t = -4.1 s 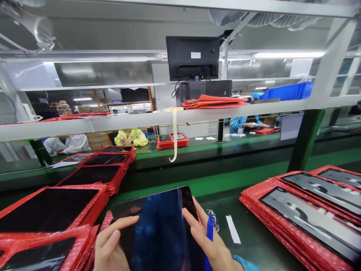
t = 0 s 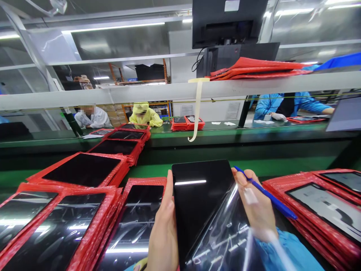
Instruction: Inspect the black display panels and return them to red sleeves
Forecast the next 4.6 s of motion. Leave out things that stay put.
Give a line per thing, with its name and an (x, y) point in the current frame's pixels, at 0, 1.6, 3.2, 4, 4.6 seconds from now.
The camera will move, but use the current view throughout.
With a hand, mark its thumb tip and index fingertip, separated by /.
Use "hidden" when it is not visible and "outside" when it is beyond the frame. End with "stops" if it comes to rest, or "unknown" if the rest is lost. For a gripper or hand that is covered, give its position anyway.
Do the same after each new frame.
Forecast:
blue pen: (265, 193) (244, 200) (243, 240) (252, 265) outside
black display panel: (213, 220) (202, 238) (182, 238) (139, 220) (136, 221)
red bubble sleeve: hidden (237, 251) (187, 235) (140, 226) (137, 226)
left hand: (168, 194)/(168, 174) (172, 200)/(168, 187) (167, 216)/(165, 201) (140, 194)/(137, 185) (175, 255)/(178, 234)
right hand: (240, 177)/(248, 181) (228, 187)/(229, 180) (228, 237)/(222, 230) (226, 242)/(221, 251) outside

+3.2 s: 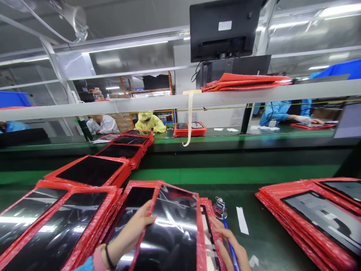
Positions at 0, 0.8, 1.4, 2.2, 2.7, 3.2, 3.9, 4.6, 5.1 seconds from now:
blue pen: (230, 242) (236, 266) outside (239, 254) (258, 217) (240, 203) (237, 210) (236, 202) (232, 211)
black display panel: (169, 232) (134, 217) (131, 217) stops
black display panel: (209, 242) (209, 242) (209, 242) (193, 250) (190, 215) (178, 199) (177, 201) (185, 197) (188, 192)
red bubble sleeve: (174, 230) (135, 222) (131, 220) stops
left hand: (159, 214)/(159, 201) (138, 194)/(136, 186) (165, 253)/(171, 235) (186, 249)/(184, 221) (176, 193)/(164, 175) (162, 181)/(149, 163) (162, 185)/(148, 167) (170, 210)/(187, 201) unknown
right hand: (217, 239)/(211, 232) (213, 242)/(209, 252) outside (211, 239)/(217, 253) (231, 196)/(219, 195) (211, 197)/(203, 187) (203, 196)/(208, 202) (224, 192)/(202, 179) (211, 214)/(205, 173)

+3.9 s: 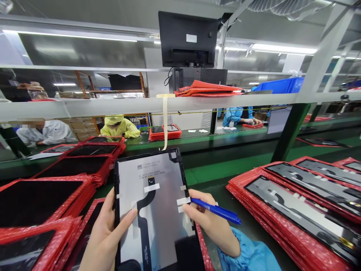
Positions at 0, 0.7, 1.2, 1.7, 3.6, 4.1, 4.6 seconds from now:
blue pen: (215, 210) (215, 204) (213, 215) hidden (234, 244) (215, 244) (199, 251)
black display panel: (157, 217) (167, 211) (171, 205) (163, 203) (129, 226) (138, 226) (139, 225)
left hand: (137, 203)/(118, 182) (149, 231)/(168, 215) unknown
right hand: (184, 204)/(189, 209) (204, 198)/(182, 186) (195, 226)/(184, 179) unknown

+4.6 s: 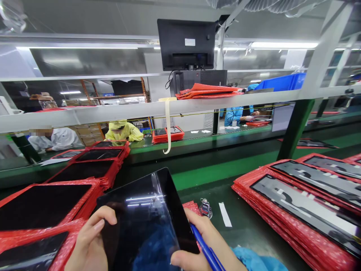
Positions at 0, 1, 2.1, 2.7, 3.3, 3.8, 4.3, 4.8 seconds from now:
blue pen: (206, 248) (220, 227) (218, 199) (220, 192) (226, 190) (215, 187) (215, 187) (224, 190)
black display panel: (148, 224) (156, 235) (180, 226) (181, 233) (182, 236) (185, 233) (186, 230) (182, 229)
left hand: (102, 220)/(109, 227) (125, 238)/(131, 246) unknown
right hand: (170, 264)/(171, 209) (193, 235)/(198, 239) (193, 190)/(201, 181) (198, 187)/(206, 179) (203, 182)/(210, 179) (196, 188)/(202, 177) (196, 187)/(203, 178) (200, 183)/(211, 174)

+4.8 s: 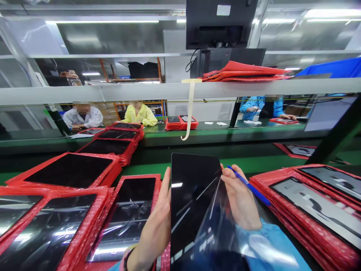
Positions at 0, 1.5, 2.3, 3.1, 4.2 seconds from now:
blue pen: (249, 186) (229, 195) (224, 244) (230, 247) (231, 256)
black display panel: (202, 215) (207, 237) (203, 229) (130, 214) (136, 214)
red bubble sleeve: (166, 257) (166, 257) (203, 228) (128, 218) (129, 220)
left hand: (164, 196)/(168, 172) (175, 222)/(169, 211) (180, 217)/(178, 206) (118, 189)/(118, 184) (172, 222)/(167, 215)
right hand: (222, 175)/(233, 167) (218, 188)/(217, 187) (211, 237)/(208, 233) (215, 234)/(209, 235) (208, 255)/(221, 264)

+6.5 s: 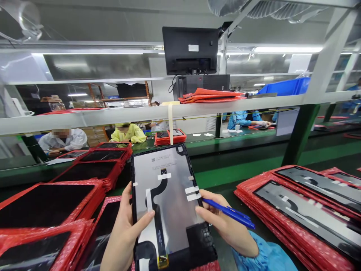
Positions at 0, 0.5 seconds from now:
blue pen: (227, 211) (225, 221)
right hand: (197, 207)/(193, 198) (194, 199)/(205, 215)

